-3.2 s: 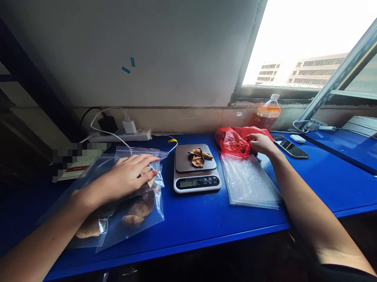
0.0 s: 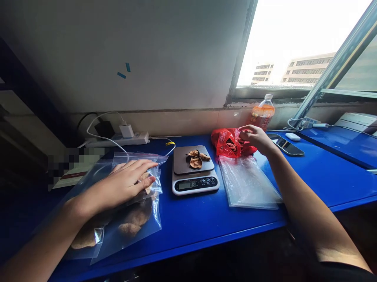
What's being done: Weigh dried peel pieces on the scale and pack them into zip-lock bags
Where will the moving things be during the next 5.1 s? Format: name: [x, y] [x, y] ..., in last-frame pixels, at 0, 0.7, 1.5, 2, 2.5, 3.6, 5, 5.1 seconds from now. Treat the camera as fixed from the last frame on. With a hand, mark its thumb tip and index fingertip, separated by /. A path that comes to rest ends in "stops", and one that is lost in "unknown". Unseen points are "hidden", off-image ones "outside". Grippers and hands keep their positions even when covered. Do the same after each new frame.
left hand: [155, 177]/[157, 164] [156, 178]/[159, 166] [169, 184]/[170, 187] [163, 179]/[163, 180] [163, 178]/[167, 178] [164, 189]/[174, 192] stops
right hand: [242, 137]/[239, 132] [207, 151]/[199, 149] [196, 155]/[195, 148] [198, 158]/[190, 146] [198, 158]/[187, 154] unknown

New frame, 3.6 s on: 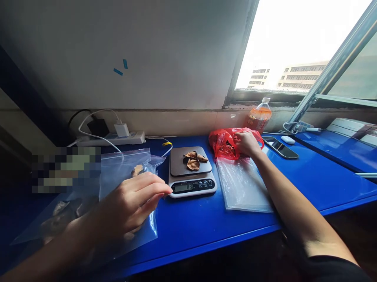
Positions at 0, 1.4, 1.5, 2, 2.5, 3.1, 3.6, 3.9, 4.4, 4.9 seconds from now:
dark curled dried peel piece: hidden hidden hidden hidden hidden [240, 131] [170, 185] [174, 178] [174, 161] [178, 166]
left hand: [161, 193]/[171, 195] [162, 193]/[174, 195] [163, 193]/[174, 196] [163, 192]/[174, 196] [162, 193]/[174, 196] [161, 189]/[171, 192] [176, 181]/[173, 175] [176, 179]/[174, 172] [177, 159]/[171, 156] [175, 166]/[179, 163]

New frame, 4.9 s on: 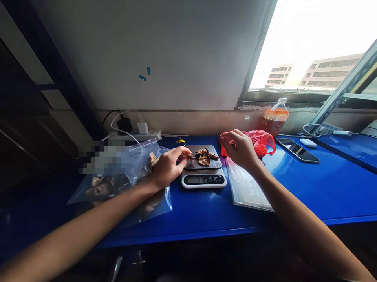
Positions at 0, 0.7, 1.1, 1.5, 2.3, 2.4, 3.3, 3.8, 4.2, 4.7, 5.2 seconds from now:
small dark dried peel fragment: hidden hidden hidden hidden [197, 154] [197, 154] [149, 135] [165, 143] [172, 153] [177, 154] [187, 158]
left hand: [188, 158]/[191, 156] [182, 160]/[186, 157] [179, 166]/[179, 165] [180, 167]/[180, 166] [197, 155]/[195, 155] [196, 155]/[192, 155] [148, 139]/[151, 132] [167, 146]/[168, 143] [174, 150]/[168, 150] [177, 158]/[175, 157] [188, 157]/[189, 158]
right hand: [223, 139]/[220, 140] [222, 142]/[219, 141] [216, 149]/[213, 150] [229, 151]/[226, 152] [228, 158]/[230, 158] [228, 158]/[230, 158] [227, 159]/[227, 158] [226, 161]/[224, 157] [226, 161]/[225, 158] [225, 159]/[223, 155] [191, 175]/[191, 173]

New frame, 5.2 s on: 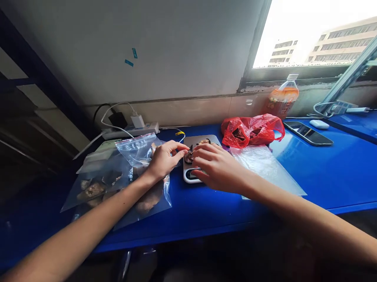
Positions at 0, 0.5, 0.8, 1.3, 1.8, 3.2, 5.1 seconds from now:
clear zip-lock bag with red seal line: [268, 168] [268, 168] [268, 168] [268, 168] [268, 168] [268, 168] [202, 220]
left hand: [188, 150]/[189, 150] [186, 151]/[192, 149] [187, 153]/[193, 152] [184, 157]/[191, 153] [183, 163]/[190, 160] [184, 165]/[190, 168] [189, 197]/[203, 185]
right hand: [193, 169]/[193, 167] [194, 166]/[192, 157] [194, 166]/[189, 161] [199, 158]/[199, 161] [209, 147]/[206, 148] [254, 125]/[257, 128] [214, 183]/[203, 172]

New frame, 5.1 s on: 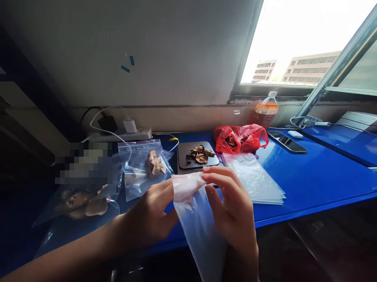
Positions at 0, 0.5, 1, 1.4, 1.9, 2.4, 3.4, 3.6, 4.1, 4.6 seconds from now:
clear zip-lock bag with red seal line: [200, 223] [202, 232] [200, 237] [203, 234] [200, 243] [199, 250] [184, 261] [185, 260] [180, 243] [180, 245]
left hand: [185, 202]/[199, 190] [193, 205]/[201, 207] [192, 204]/[197, 198] [194, 209]/[199, 198] [187, 200]/[193, 209] [186, 207]/[193, 225] [139, 189]/[131, 171] [152, 178]/[145, 161] [122, 133]/[118, 125] [178, 208]/[181, 209]
right hand: [210, 187]/[201, 176] [202, 195]/[195, 195] [202, 200]/[200, 202] [203, 200]/[202, 206] [196, 215]/[189, 212] [203, 231]/[204, 246] [198, 211]/[198, 219] [197, 212]/[199, 219] [194, 208]/[195, 217] [191, 211]/[187, 219]

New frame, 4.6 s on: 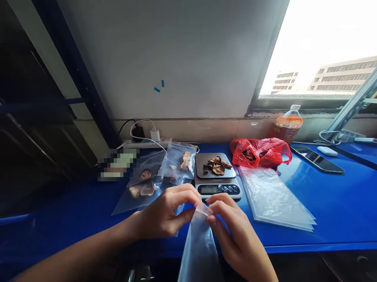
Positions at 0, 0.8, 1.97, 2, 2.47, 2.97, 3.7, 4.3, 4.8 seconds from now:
clear zip-lock bag with red seal line: [200, 247] [200, 251] [203, 243] [203, 242] [209, 242] [209, 244] [220, 239] [198, 241] [204, 243]
bunch of tan dried peel pieces: [218, 165] [218, 165] [218, 165] [218, 165] [219, 165] [220, 165] [218, 163] [212, 191] [206, 222]
left hand: [198, 213]/[201, 214] [185, 218]/[181, 230] [198, 222]/[188, 223] [198, 221]/[188, 222] [191, 216]/[183, 219] [191, 220]/[182, 219] [196, 203]/[192, 209] [194, 191]/[189, 199] [193, 192]/[189, 201]
right hand: [210, 217]/[206, 225] [206, 220]/[211, 230] [235, 164]/[236, 169] [235, 159]/[235, 165] [220, 157]/[222, 148] [222, 165]/[223, 157] [223, 164]/[217, 154] [200, 198]/[198, 202] [204, 167]/[205, 160]

